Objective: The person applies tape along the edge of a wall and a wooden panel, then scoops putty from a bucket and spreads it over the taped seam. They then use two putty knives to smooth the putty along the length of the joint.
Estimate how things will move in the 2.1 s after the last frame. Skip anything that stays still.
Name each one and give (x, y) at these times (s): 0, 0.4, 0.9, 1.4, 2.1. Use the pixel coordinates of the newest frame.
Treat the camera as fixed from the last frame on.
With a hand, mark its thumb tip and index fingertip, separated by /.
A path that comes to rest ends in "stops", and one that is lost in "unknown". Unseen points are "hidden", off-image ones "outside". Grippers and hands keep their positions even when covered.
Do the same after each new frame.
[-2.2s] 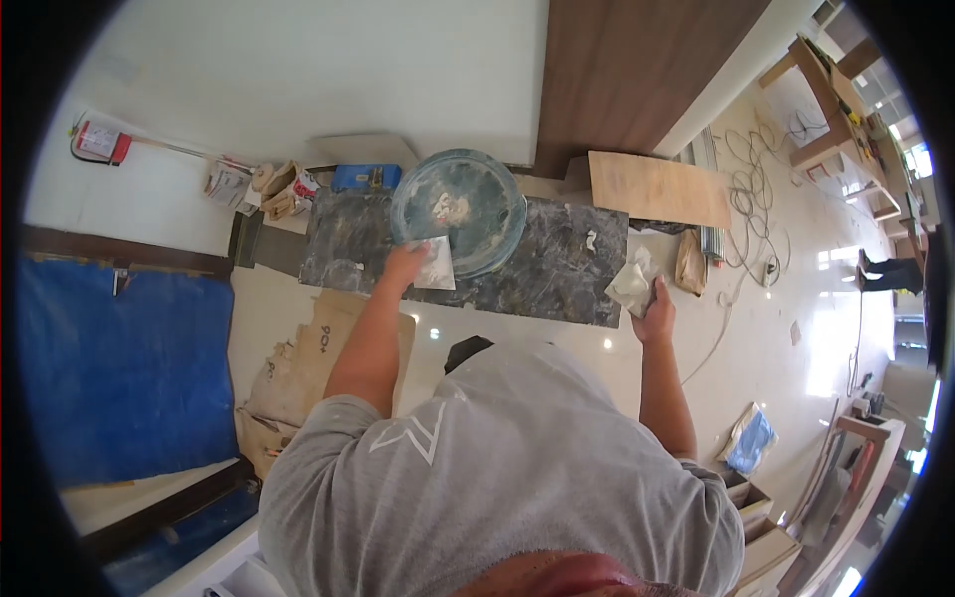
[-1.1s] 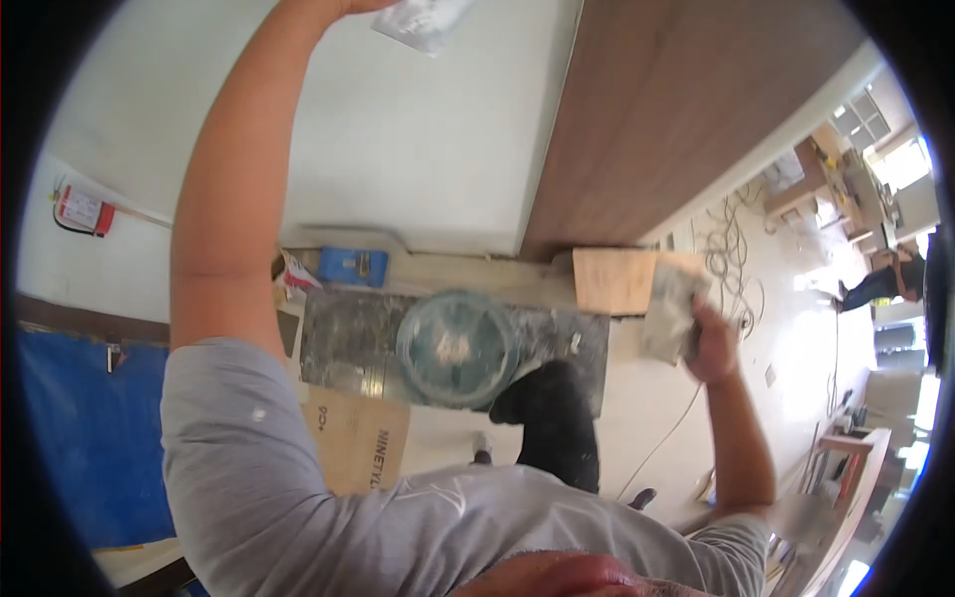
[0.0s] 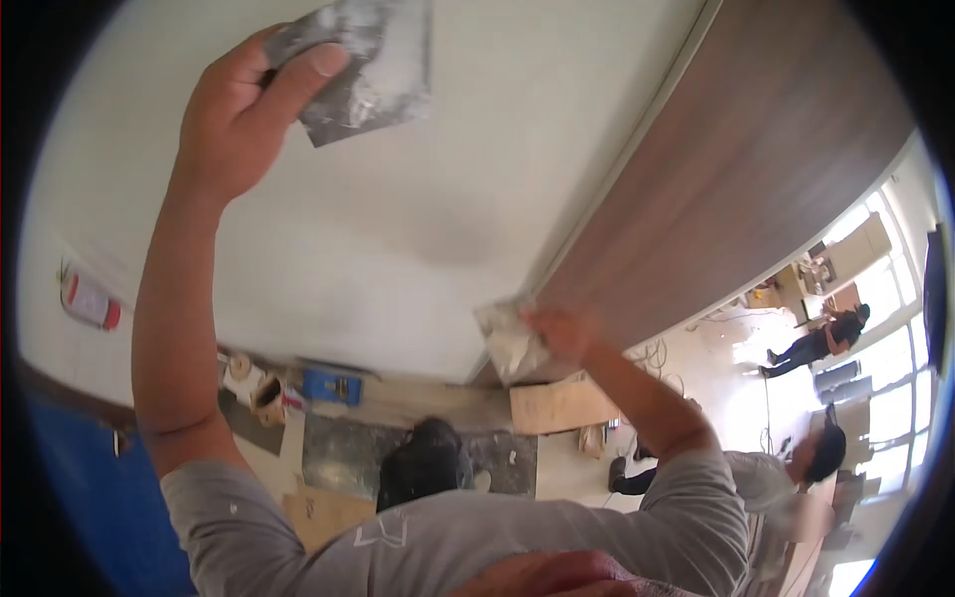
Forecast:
flat metal putty scraper: (363, 67) outside outside (671, 136) (641, 120)
metal scraper with putty lump: (510, 337) (570, 396) (648, 324) (682, 217) (729, 253)
left hand: (331, 65)/(334, 58) outside outside (656, 182)/(654, 197) (616, 118)/(614, 136)
right hand: (524, 331)/(514, 326) (599, 384)/(573, 381) (683, 319)/(655, 300) (753, 227)/(700, 189) (783, 261)/(740, 227)

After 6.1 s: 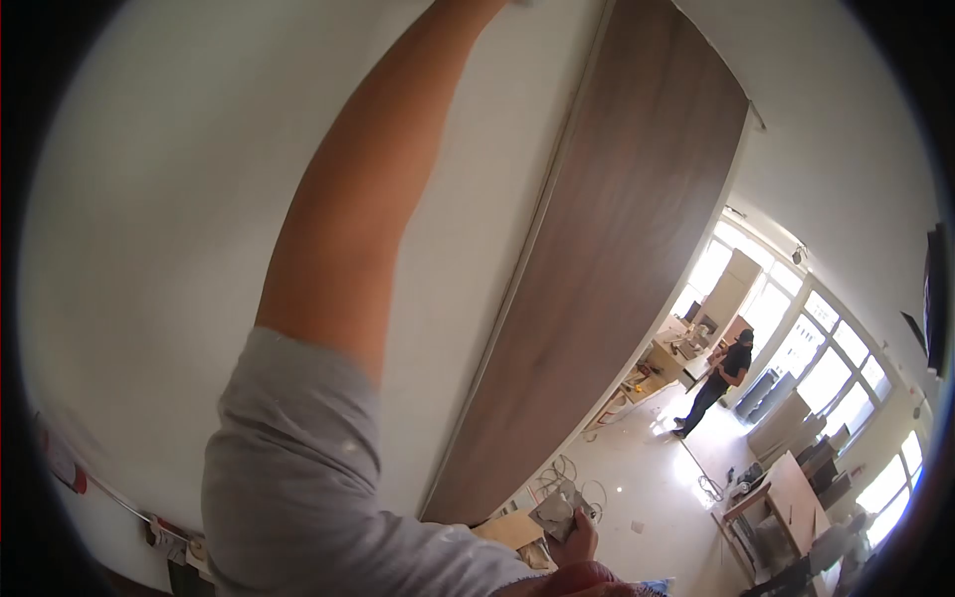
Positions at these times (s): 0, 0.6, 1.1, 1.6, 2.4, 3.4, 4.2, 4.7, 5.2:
flat metal putty scraper: (519, 3) (497, 496) (547, 464) (561, 452) (521, 474) (569, 476) (560, 482) (578, 501) hidden
metal scraper with putty lump: (558, 509) (532, 502) (572, 502) (576, 493) (575, 498) (574, 506) (576, 506) (590, 522) (595, 528)
left hand: outside (504, 486)/(501, 496) (537, 471)/(538, 467) (553, 470)/(557, 461) (525, 454)/(524, 446) (540, 481)/(573, 480) (536, 497)/(564, 502) (585, 283)/(597, 255) outside
right hand: (578, 510)/(565, 504) (560, 498)/(543, 491) (596, 501)/(581, 490) (600, 497)/(585, 484) (597, 492)/(579, 484) (603, 503)/(584, 497) (603, 509)/(587, 500) (616, 528)/(601, 516) (610, 538)/(604, 530)

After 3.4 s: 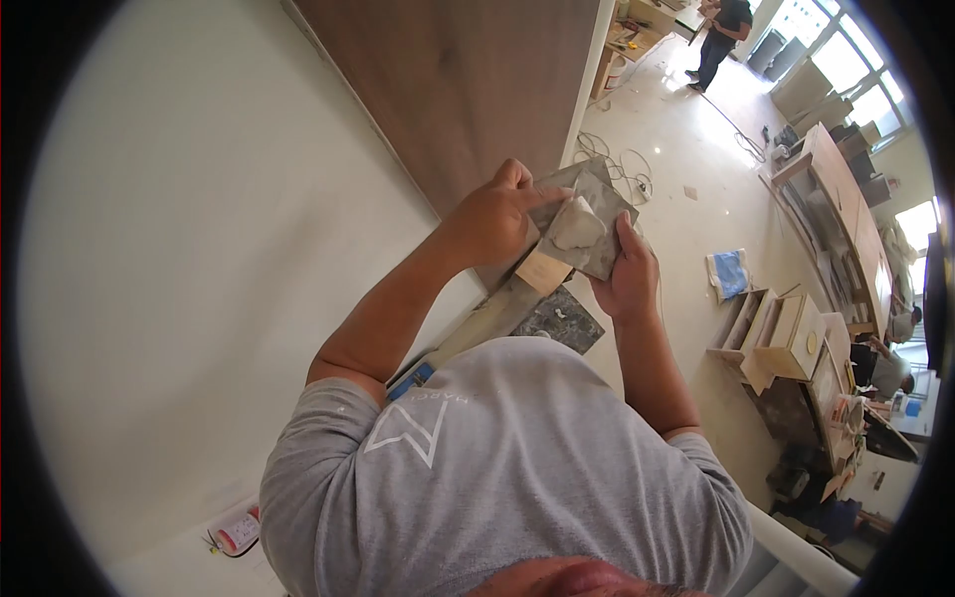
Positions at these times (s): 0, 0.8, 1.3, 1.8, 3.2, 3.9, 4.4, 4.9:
flat metal putty scraper: (561, 187) (555, 199) (594, 212) hidden hidden hidden hidden hidden
metal scraper with putty lump: (586, 227) (591, 225) (621, 238) (634, 238) (616, 233) stops
left hand: (520, 213)/(565, 195) (523, 240)/(565, 233) unknown
right hand: (624, 214)/(596, 209) (628, 221)/(603, 212) (657, 241)/(633, 225) (657, 248)/(646, 237) (647, 240)/(628, 231) (635, 248)/(630, 240) (645, 248)/(629, 237) (646, 248)/(629, 237)

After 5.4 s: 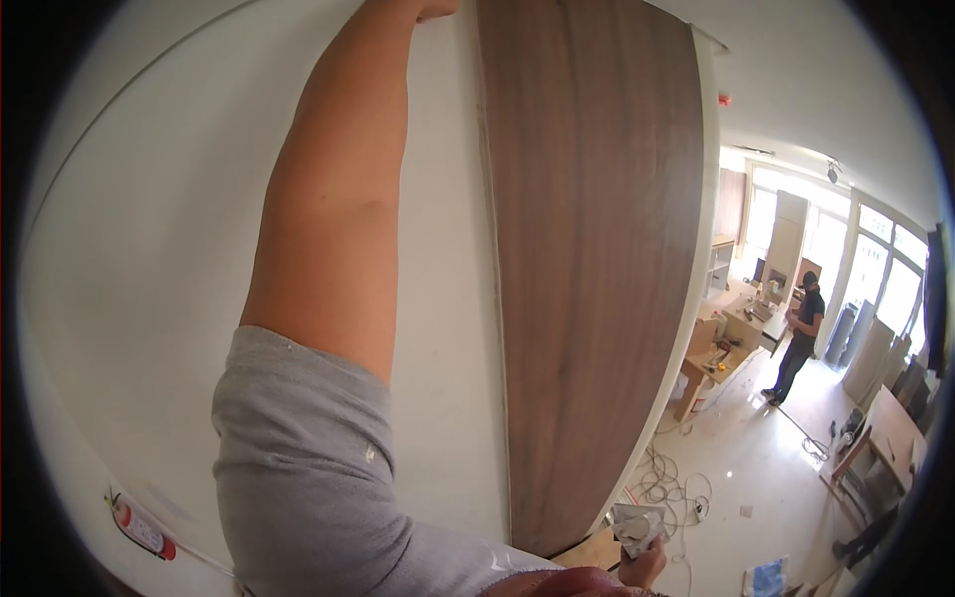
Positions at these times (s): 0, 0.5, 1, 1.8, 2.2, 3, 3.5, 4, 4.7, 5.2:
flat metal putty scraper: hidden hidden hidden (604, 503) (596, 466) (604, 473) (606, 500) (602, 509) stops
metal scraper with putty lump: (637, 528) (634, 526) (632, 531) (622, 516) (620, 493) (627, 489) (627, 512) (621, 520) stops
left hand: (438, 4)/outside (444, 139)/(466, 87) outside (499, 321)/(533, 285) (540, 496)/(586, 481) (548, 519)/(580, 505) (449, 82)/(461, 34) (477, 88)/(478, 37) (463, 62)/(467, 13) (479, 200)/(480, 130)
right hand: (663, 536)/(650, 527) (661, 530)/(645, 524) (654, 534)/(643, 528) (646, 517)/(634, 508) (649, 486)/(630, 484) (613, 509)/(645, 487) (652, 508)/(637, 503) (647, 517)/(635, 511) (635, 523)/(631, 520) (638, 526)/(633, 520)

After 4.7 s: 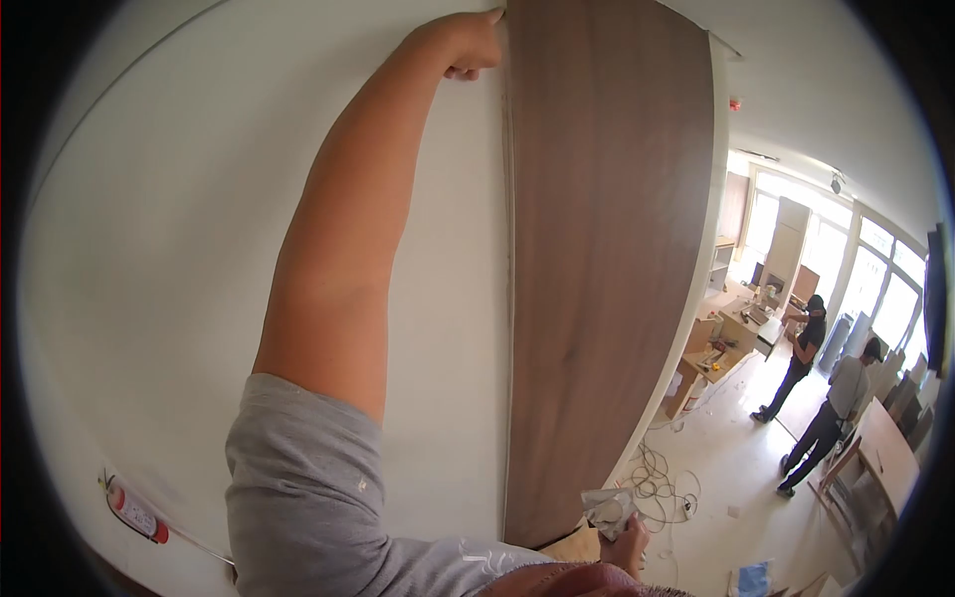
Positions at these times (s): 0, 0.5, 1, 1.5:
left hand: (480, 61)/(485, 11) (489, 196)/(492, 127) (478, 80)/(497, 35) (472, 269)/(487, 209)

